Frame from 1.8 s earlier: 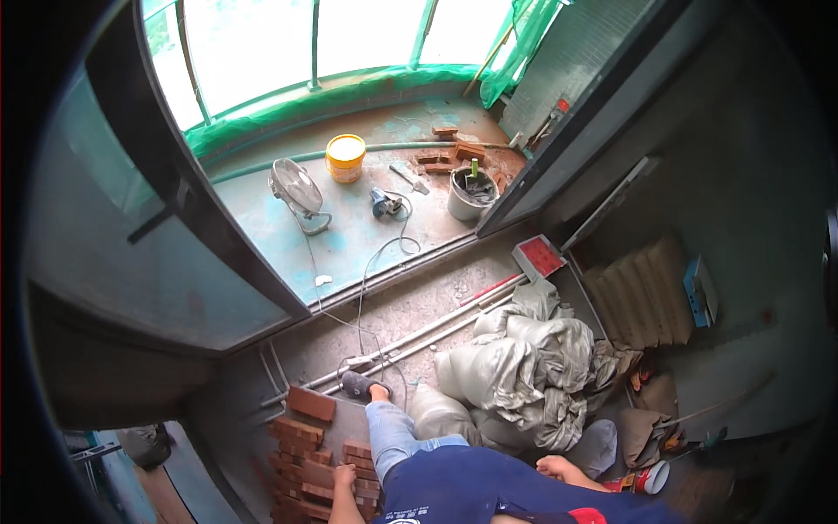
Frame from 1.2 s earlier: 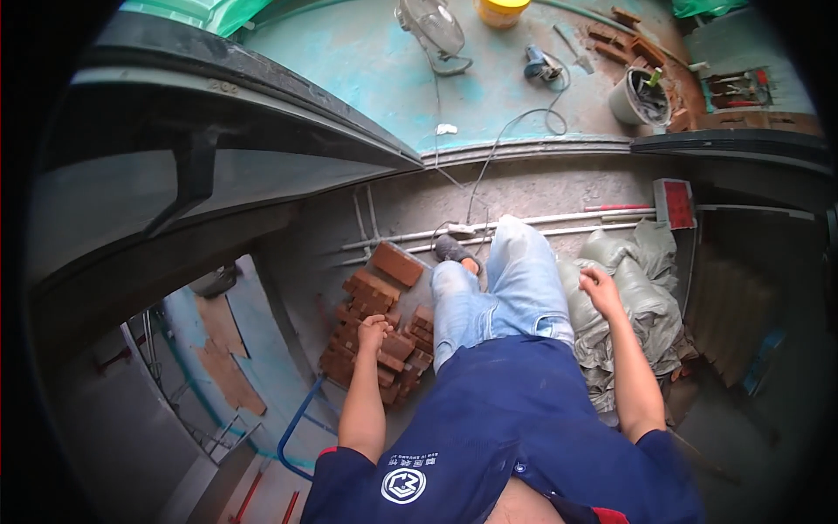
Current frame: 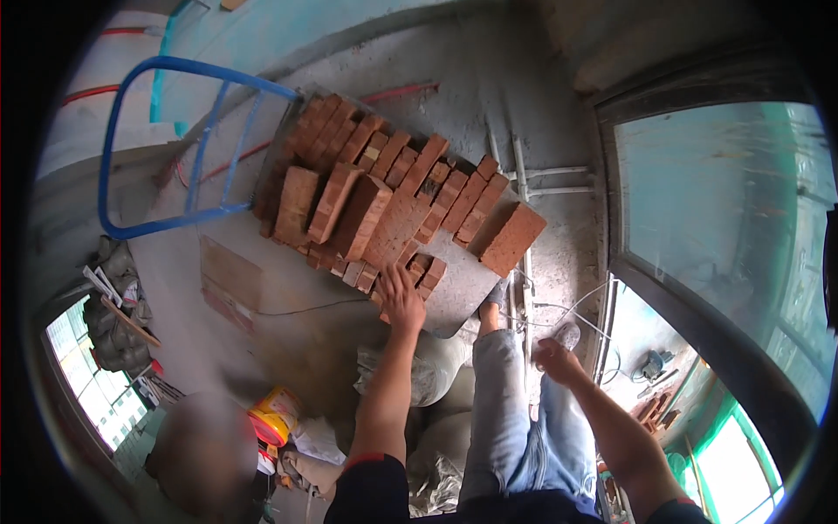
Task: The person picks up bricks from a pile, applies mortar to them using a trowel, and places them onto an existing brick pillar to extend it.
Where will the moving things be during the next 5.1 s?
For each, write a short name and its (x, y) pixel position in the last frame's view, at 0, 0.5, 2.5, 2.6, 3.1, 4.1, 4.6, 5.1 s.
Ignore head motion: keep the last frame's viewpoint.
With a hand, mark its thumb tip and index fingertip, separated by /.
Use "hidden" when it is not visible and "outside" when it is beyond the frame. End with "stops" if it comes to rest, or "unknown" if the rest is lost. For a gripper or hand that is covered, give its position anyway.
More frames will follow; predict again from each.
stack of red bricks: (365, 217) (363, 211) (426, 207) (428, 205) (415, 195) (421, 199) (427, 219) (436, 232)
whole red brick: hidden hidden hidden hidden hidden hidden (462, 188) (475, 200)
left hand: (416, 291)/(400, 267) (409, 245)/(380, 211) (440, 234)/(435, 234) (442, 235)/(436, 235) (282, 203)/(264, 196) (383, 245)/(362, 243) (385, 250)/(396, 257) (381, 251)/(394, 237)
right hand: (539, 359)/(539, 354) (556, 368)/(558, 360) (433, 201)/(463, 174) (435, 201)/(464, 170) (432, 242)/(444, 178) (439, 237)/(450, 175) (465, 164)/(470, 162) (468, 175)/(477, 180)

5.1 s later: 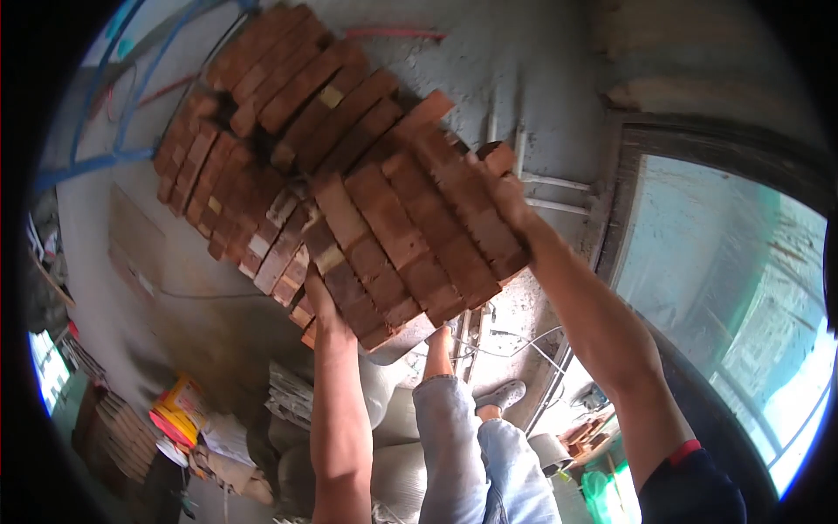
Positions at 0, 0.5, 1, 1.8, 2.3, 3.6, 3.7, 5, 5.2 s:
stack of red bricks: (412, 242) (536, 442) outside (698, 477) (702, 465) (615, 491) (614, 490) (550, 465) (550, 465)
whole red brick: (474, 203) (591, 429) outside (677, 502) (682, 491) (608, 502) (606, 501) (545, 482) (545, 482)
left hand: (319, 253)/(342, 234) (482, 451)/(513, 427) (653, 523)/(644, 512) (733, 463)/(720, 463) (727, 463)/(716, 465) (614, 496)/(610, 492) (613, 495)/(609, 491) (556, 468)/(550, 473) (550, 471)/(542, 472)
right hand: (473, 165)/(475, 173) (601, 417)/(582, 402) outside/(632, 523) (675, 493)/(688, 486) (676, 481)/(689, 471) (603, 501)/(604, 495) (601, 500)/(602, 495) (567, 479)/(564, 473) (571, 479)/(573, 475)

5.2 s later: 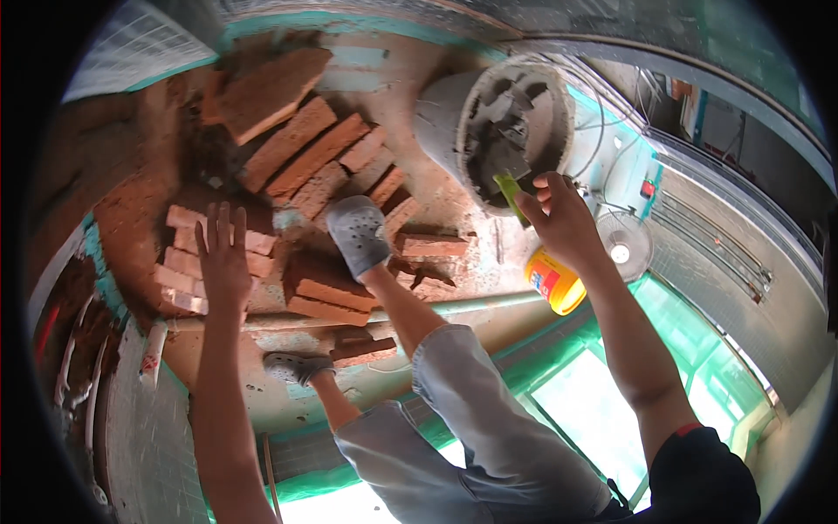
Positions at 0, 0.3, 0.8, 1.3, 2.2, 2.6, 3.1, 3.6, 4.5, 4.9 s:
whole red brick: (223, 228) (224, 222) (234, 202) (253, 335) hidden hidden hidden hidden hidden hidden
trowel with green handle: (508, 186) (510, 178) (527, 163) (566, 252) outside hidden hidden hidden hidden hidden
left hand: (232, 250)/(235, 209) (227, 244)/(235, 215) (240, 241)/(250, 198) (219, 353)/(205, 299) unknown
right hand: (514, 202)/(531, 196) (496, 195)/(503, 207) (563, 191)/(549, 179) (561, 299)/(564, 290) outside unknown

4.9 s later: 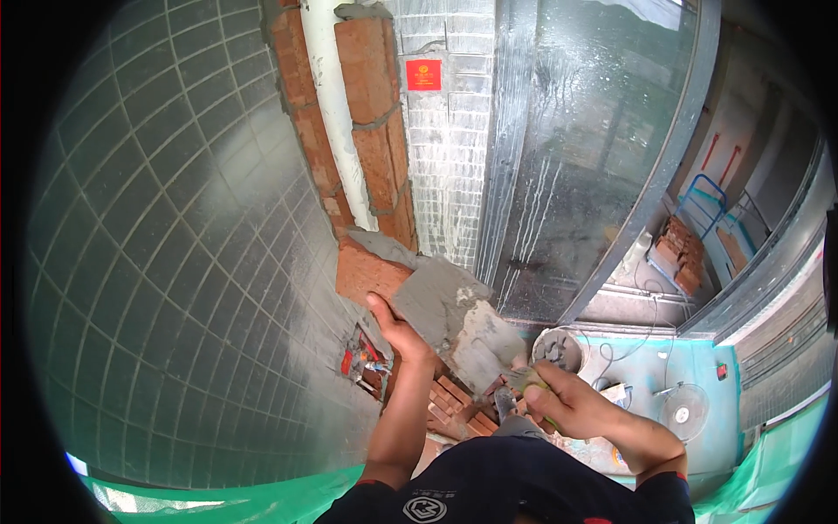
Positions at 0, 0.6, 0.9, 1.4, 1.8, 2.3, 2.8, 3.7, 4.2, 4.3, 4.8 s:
whole red brick: (380, 278) (425, 287) (403, 310) (413, 345) (412, 350) (421, 362) (399, 343) (354, 29) outside outside outside
trowel with green handle: (478, 334) (437, 316) (435, 330) (471, 331) (508, 281) (505, 269) (469, 353) (528, 280) (547, 269) (552, 271) (557, 271)
left hand: (368, 297)/(400, 272) (387, 305)/(409, 277) (382, 301)/(410, 279) (400, 318)/(423, 310) (396, 328)/(424, 337) (394, 331)/(427, 338) (385, 327)/(406, 328) (342, 9)/(323, 19) outside outside outside
right hand: (529, 392)/(515, 376) (473, 377)/(484, 365) (510, 378)/(501, 376) (533, 359)/(520, 370) (565, 308)/(552, 322) (559, 268)/(555, 296) (524, 368)/(508, 391) (561, 283)/(548, 305) (576, 285)/(571, 293) (581, 286)/(575, 296) (585, 285)/(581, 297)

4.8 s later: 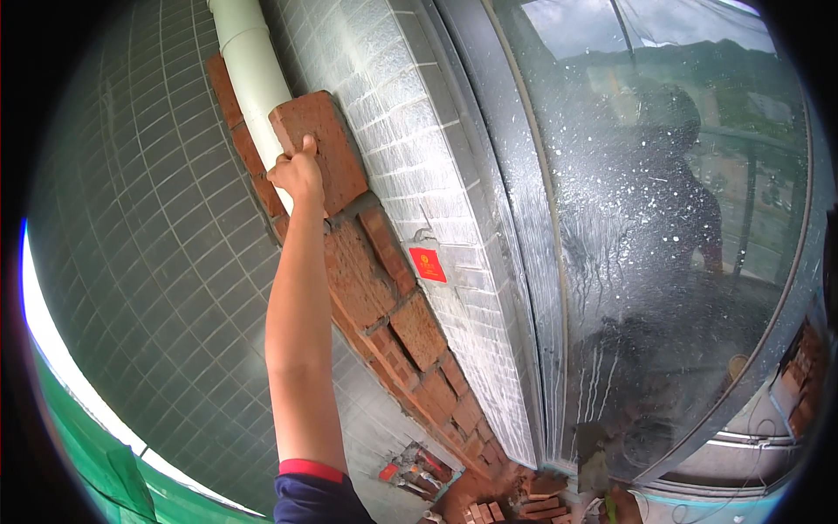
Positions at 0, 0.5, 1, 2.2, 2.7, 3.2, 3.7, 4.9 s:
whole red brick: (321, 152) (320, 157) (309, 168) hidden (325, 159) (333, 161) (332, 162) (331, 154)
trowel with green handle: (593, 468) (575, 459) (547, 458) hidden (476, 439) (472, 383) (394, 264) (363, 130)
left hand: (310, 136)/(303, 154) (306, 140)/(291, 152) (300, 150)/(272, 157) (338, 167)/(308, 157) (322, 170)/(292, 141) (324, 162)/(305, 139) (333, 165)/(307, 138) (322, 161)/(294, 123)
right hand: (616, 491)/(605, 501) (601, 484)/(592, 493) (581, 470)/(575, 479) (495, 423)/(493, 434) (502, 462)/(495, 462) (448, 463)/(466, 448) (400, 336)/(421, 325) (380, 205)/(407, 188)

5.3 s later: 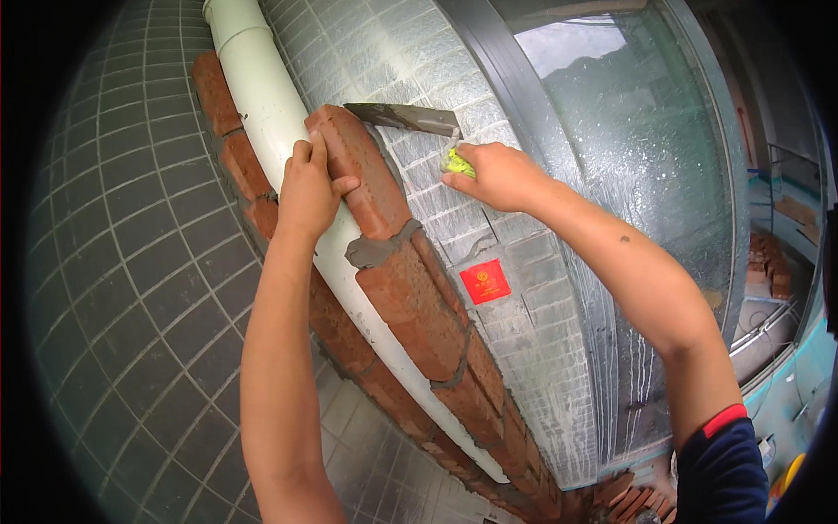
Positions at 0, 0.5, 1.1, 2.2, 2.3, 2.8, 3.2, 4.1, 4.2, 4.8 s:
trowel with green handle: (422, 123) (458, 186) (475, 246) (680, 488) (719, 502) (755, 472) (722, 468) (743, 515) (739, 516) (727, 515)
narrow split red brick: hidden hidden hidden hidden hidden (695, 511) (695, 511) (716, 501) (718, 497) (694, 518)
right hand: (450, 178)/(467, 165) (487, 250)/(503, 236) (504, 312)/(520, 297) (694, 516)/outside outside (763, 490)/(749, 500) (708, 485)/(715, 486) unknown

